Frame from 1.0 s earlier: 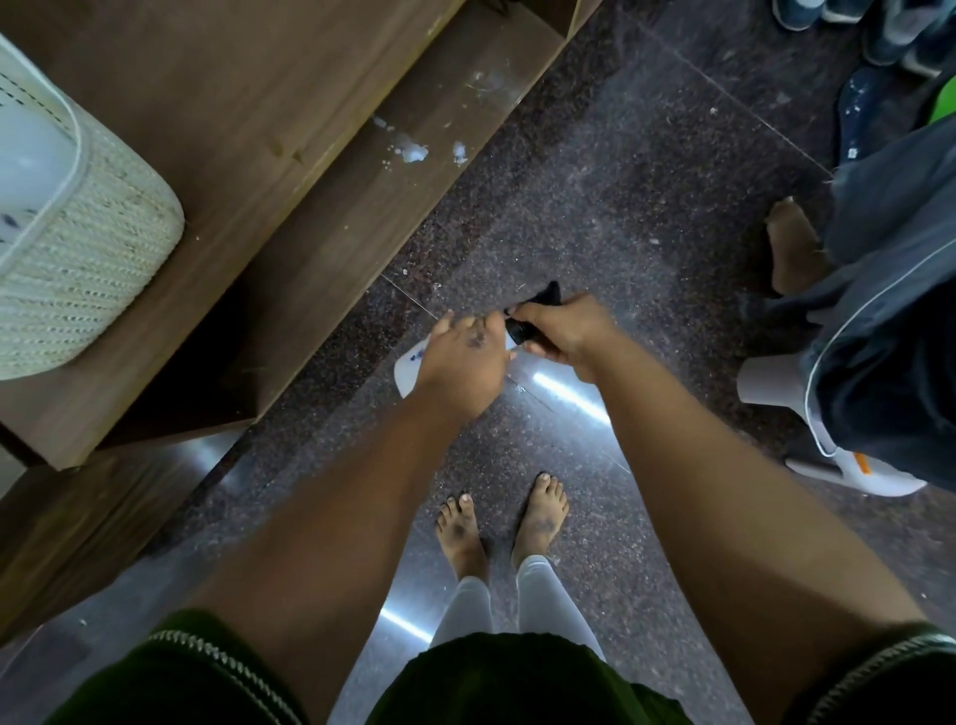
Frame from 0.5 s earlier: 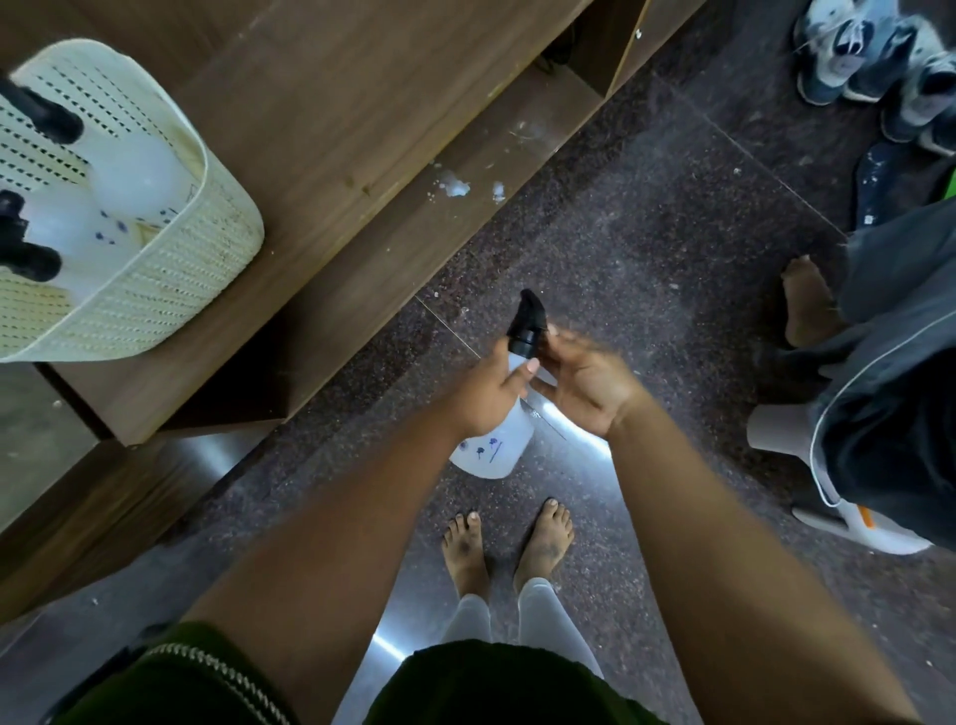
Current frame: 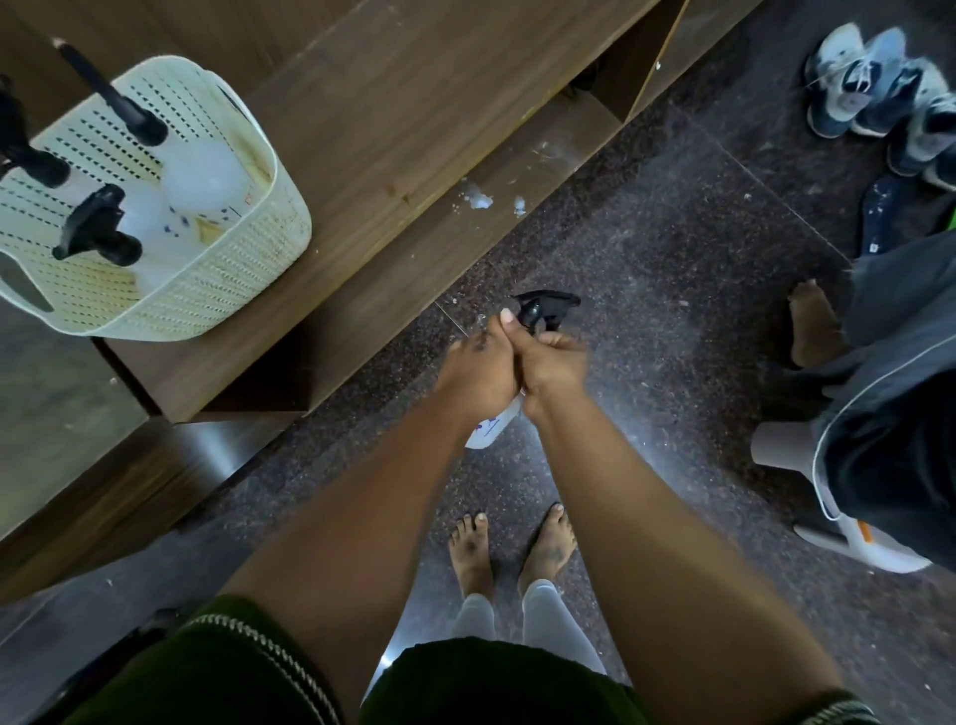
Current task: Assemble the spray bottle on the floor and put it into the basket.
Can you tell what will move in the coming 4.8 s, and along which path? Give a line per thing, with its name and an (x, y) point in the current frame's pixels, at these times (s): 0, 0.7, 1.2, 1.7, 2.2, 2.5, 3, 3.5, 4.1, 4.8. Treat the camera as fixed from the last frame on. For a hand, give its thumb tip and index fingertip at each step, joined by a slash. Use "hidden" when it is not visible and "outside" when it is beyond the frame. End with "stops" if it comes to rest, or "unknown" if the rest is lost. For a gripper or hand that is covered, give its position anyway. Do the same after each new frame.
white spray bottle with black trigger: (511, 381) (485, 410) (450, 407) (320, 374) (172, 134) (130, 70) (156, 115) (182, 155) (193, 167) (205, 184)
white spray bottle with black trigger: (190, 164) (190, 164) (190, 164) (190, 164) (190, 164) (190, 164) (196, 160) (211, 151) (167, 138) (113, 117)
left hand: (517, 346)/(500, 328) (485, 382)/(463, 361) (455, 368)/(429, 339) (333, 294)/(363, 313) (202, 225)/(106, 128) (170, 180)/(120, 69) (54, 19)/(43, 65) (109, 65)/(119, 60) (81, 63)/(92, 55) (62, 65)/(55, 42)
right hand: (496, 315)/(533, 335) (460, 343)/(490, 348) (416, 339)/(435, 328) (303, 256)/(294, 248) outside/(207, 1) outside (151, 27)/(195, 33) (182, 107)/(219, 136) (160, 154)/(179, 167) (153, 159)/(243, 172)

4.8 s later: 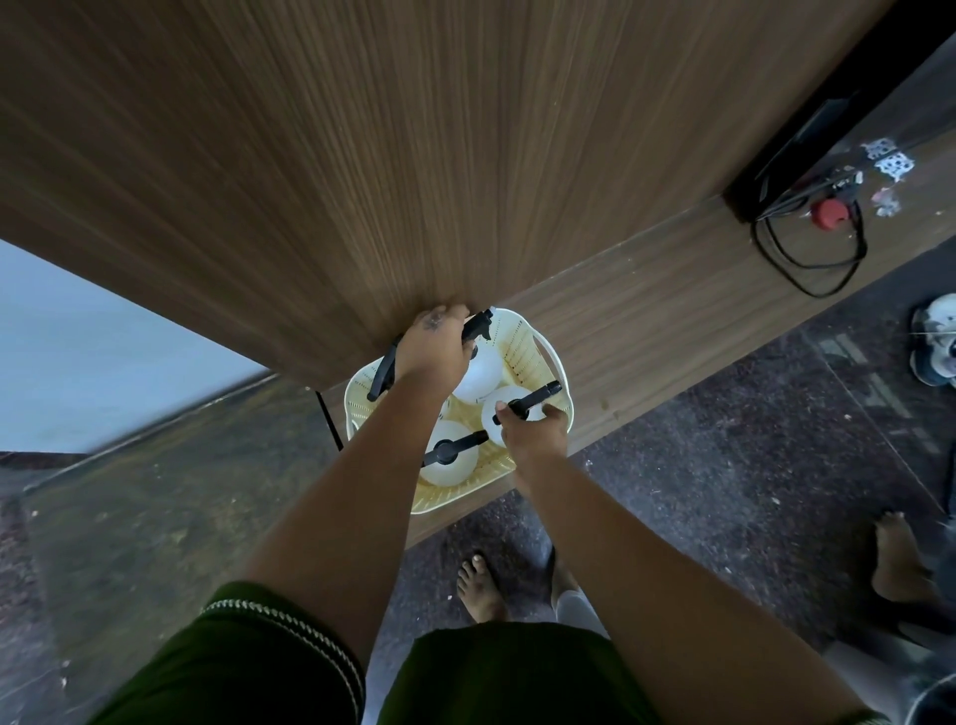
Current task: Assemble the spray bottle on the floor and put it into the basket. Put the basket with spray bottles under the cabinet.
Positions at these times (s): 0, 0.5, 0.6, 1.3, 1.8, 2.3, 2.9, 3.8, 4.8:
white spray bottle with black trigger: (514, 413) (520, 415) (520, 415) (516, 415) (524, 422) (574, 499) (662, 675) (551, 492) (524, 437)
cream plastic basket: (460, 410) (460, 410) (460, 410) (459, 409) (467, 411) (508, 484) (596, 660) (515, 485) (494, 439)
white spray bottle with black trigger: (478, 363) (472, 375) (472, 375) (470, 370) (481, 374) (530, 457) (625, 646) (529, 475) (505, 426)
left hand: (468, 334)/(461, 312) (438, 347)/(430, 330) (376, 364)/(366, 355) (355, 442)/(363, 443) (354, 449)/(369, 442) (381, 536)/(396, 521) (479, 723)/(481, 700) (452, 520)/(449, 506) (440, 457)/(420, 450)
right hand: (500, 403)/(539, 406) (560, 412)/(583, 396) (590, 401)/(597, 381) (547, 375)/(539, 377) (564, 357)/(552, 367) (617, 423)/(619, 437) (705, 601)/(698, 617) (576, 453)/(573, 460) (550, 401)/(544, 399)

